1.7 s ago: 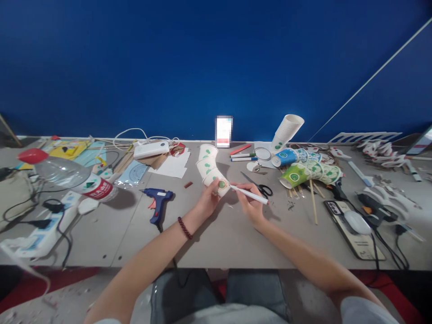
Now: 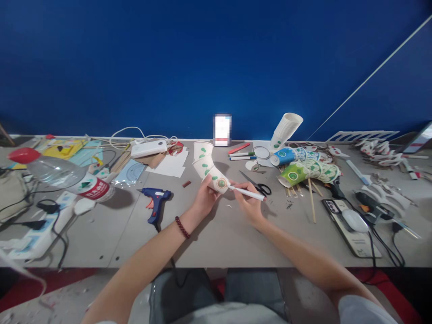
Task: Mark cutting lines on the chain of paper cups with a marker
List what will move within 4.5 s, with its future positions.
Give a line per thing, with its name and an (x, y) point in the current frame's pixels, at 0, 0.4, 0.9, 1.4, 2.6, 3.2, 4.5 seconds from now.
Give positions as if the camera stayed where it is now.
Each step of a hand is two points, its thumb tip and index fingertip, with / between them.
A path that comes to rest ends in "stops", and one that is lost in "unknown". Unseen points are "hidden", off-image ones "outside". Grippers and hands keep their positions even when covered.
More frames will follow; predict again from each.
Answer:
left hand: (211, 173)/(217, 174) (211, 173)/(216, 174) (213, 173)/(217, 173) (216, 176)/(216, 172) stops

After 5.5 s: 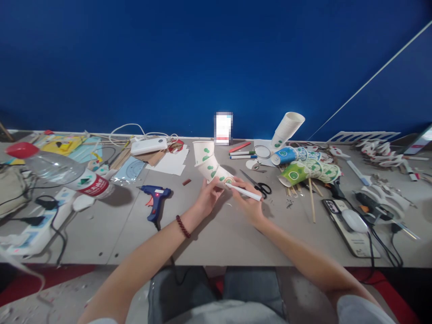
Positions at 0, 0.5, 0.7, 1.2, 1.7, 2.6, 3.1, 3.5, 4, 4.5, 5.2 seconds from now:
chain of white paper cups with green leaf print: (210, 167) (210, 167) (210, 167) (210, 167) (213, 166) (217, 166) (217, 167) (217, 166) (217, 167) (217, 166) (225, 167)
left hand: (219, 176)/(218, 171) (220, 176)/(219, 170) (220, 176)/(219, 171) (219, 176)/(217, 172) (215, 176)/(216, 171) (218, 176)/(216, 173) (218, 177)/(216, 174) (219, 177)/(215, 173) (217, 177)/(214, 173) (219, 177)/(215, 172) (211, 172)/(222, 174)

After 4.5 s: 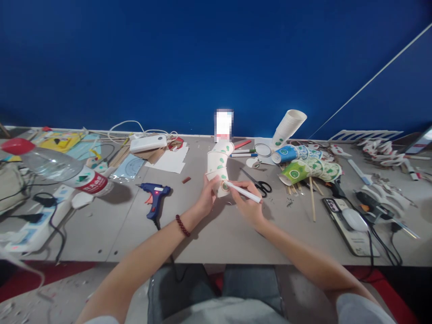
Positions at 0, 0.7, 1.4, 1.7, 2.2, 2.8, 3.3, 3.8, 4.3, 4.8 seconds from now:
chain of white paper cups with green leaf print: (217, 164) (225, 165) stops
left hand: (219, 176)/(215, 170) (211, 170)/(222, 172) (215, 171)/(223, 173) stops
right hand: (232, 188)/(233, 186) (232, 192)/(233, 189) (232, 194)/(231, 192) (231, 196)/(230, 194) (231, 196)/(230, 194) (232, 194)/(232, 193) (231, 195)/(230, 195) (232, 193)/(232, 192) (232, 195)/(231, 195) (233, 196)/(232, 197)

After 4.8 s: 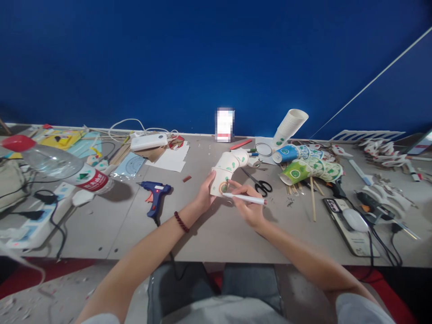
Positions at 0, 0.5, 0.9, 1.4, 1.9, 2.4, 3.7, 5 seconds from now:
chain of white paper cups with green leaf print: (228, 164) (228, 164) (228, 164) (228, 164) (227, 163) (221, 164) (238, 142) (227, 152)
white marker with red tip: (244, 197) (245, 197) (245, 197) (246, 197) (251, 195) (250, 186) (262, 179) (256, 184)
left hand: (216, 170)/(223, 170) (216, 170)/(223, 171) (216, 170)/(222, 170) (215, 170)/(222, 170) (213, 168)/(224, 175) (215, 170)/(221, 168) (231, 205)/(234, 211) (228, 178)/(235, 182)
right hand: (233, 195)/(233, 196) (234, 194)/(234, 196) (233, 195)/(233, 196) (235, 194)/(234, 197) (241, 191)/(240, 188) (233, 190)/(241, 176) (247, 179)/(259, 168) (241, 184)/(249, 174)

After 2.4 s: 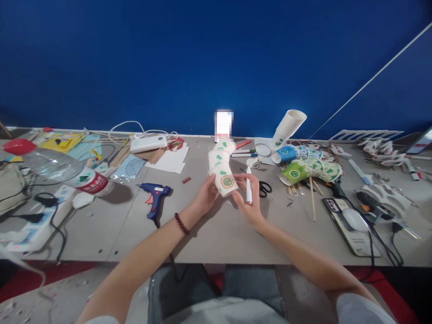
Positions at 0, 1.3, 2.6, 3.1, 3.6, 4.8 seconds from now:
chain of white paper cups with green leaf print: (220, 165) (237, 143) (226, 153) (226, 152) (212, 163) (205, 166)
white marker with red tip: (249, 187) (261, 180) (256, 185) (257, 185) (232, 197) (244, 199)
left hand: (215, 172)/(220, 169) (231, 206)/(234, 212) (227, 179)/(235, 182) (222, 178)/(231, 174) (209, 173)/(226, 168) (213, 168)/(220, 175)
right hand: (233, 191)/(240, 177) (246, 180)/(258, 168) (240, 185)/(249, 175) (240, 184)/(249, 174) (226, 202)/(219, 203) (232, 195)/(232, 193)

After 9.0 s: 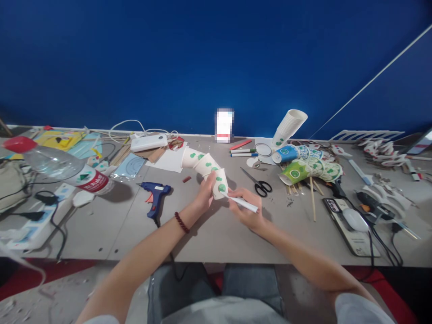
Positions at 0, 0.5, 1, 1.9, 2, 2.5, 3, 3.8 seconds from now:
white marker with red tip: (242, 202) (241, 198) (241, 201) (245, 202) (245, 202) (245, 201) (246, 200) (248, 196)

